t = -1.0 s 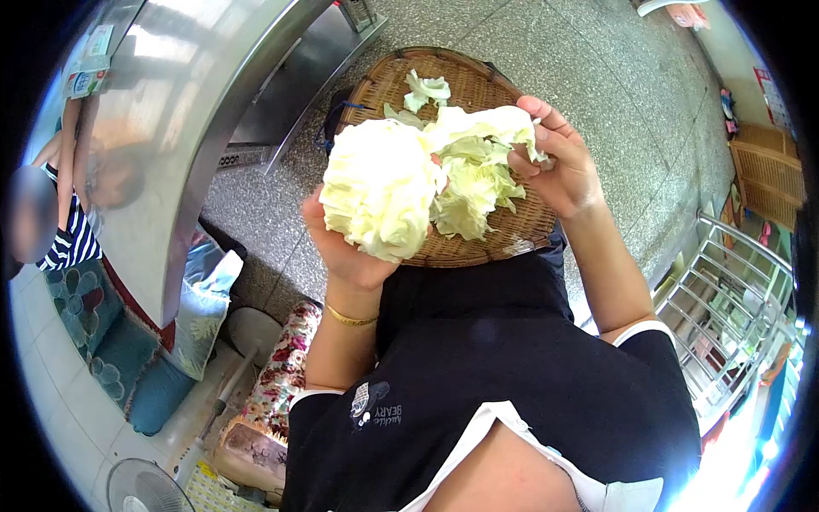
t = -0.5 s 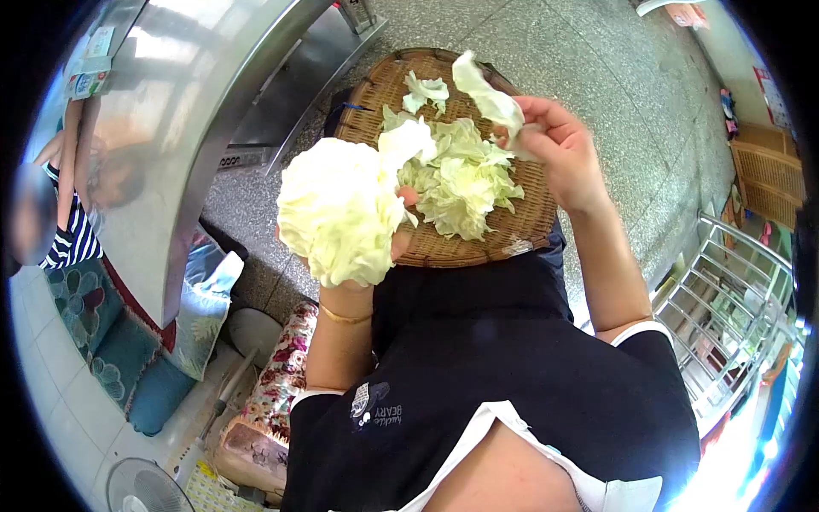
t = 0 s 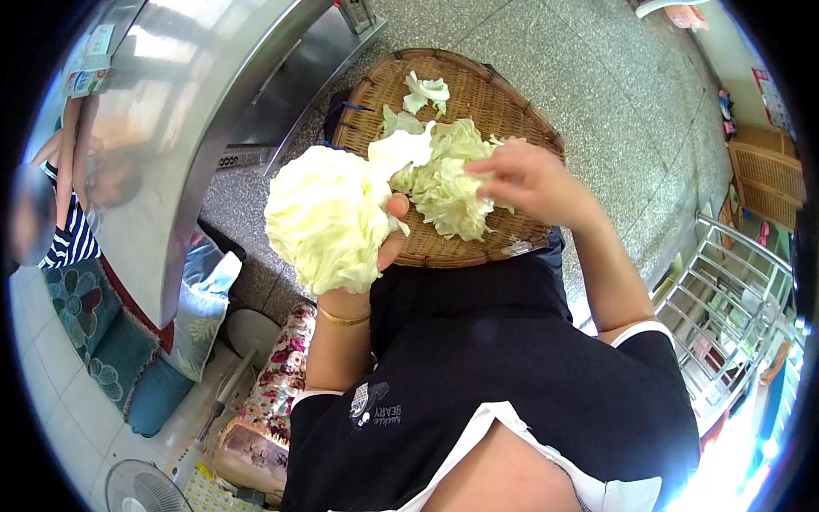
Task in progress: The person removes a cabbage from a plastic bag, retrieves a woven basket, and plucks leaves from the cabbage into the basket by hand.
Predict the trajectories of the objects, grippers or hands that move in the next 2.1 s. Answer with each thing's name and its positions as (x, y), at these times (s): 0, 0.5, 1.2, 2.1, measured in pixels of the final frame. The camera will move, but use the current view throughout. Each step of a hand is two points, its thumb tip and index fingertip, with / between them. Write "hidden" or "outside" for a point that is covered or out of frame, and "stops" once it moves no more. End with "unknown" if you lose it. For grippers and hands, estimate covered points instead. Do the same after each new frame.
pale green cabbage head: (328, 218) (370, 201) (397, 216) (394, 212)
left hand: (295, 195)/(349, 154) (297, 202)/(368, 153) (312, 191)/(375, 154) (364, 233)/(367, 167)
right hand: (492, 154)/(484, 143) (440, 175)/(440, 167) (451, 216)/(421, 158) (489, 201)/(464, 166)

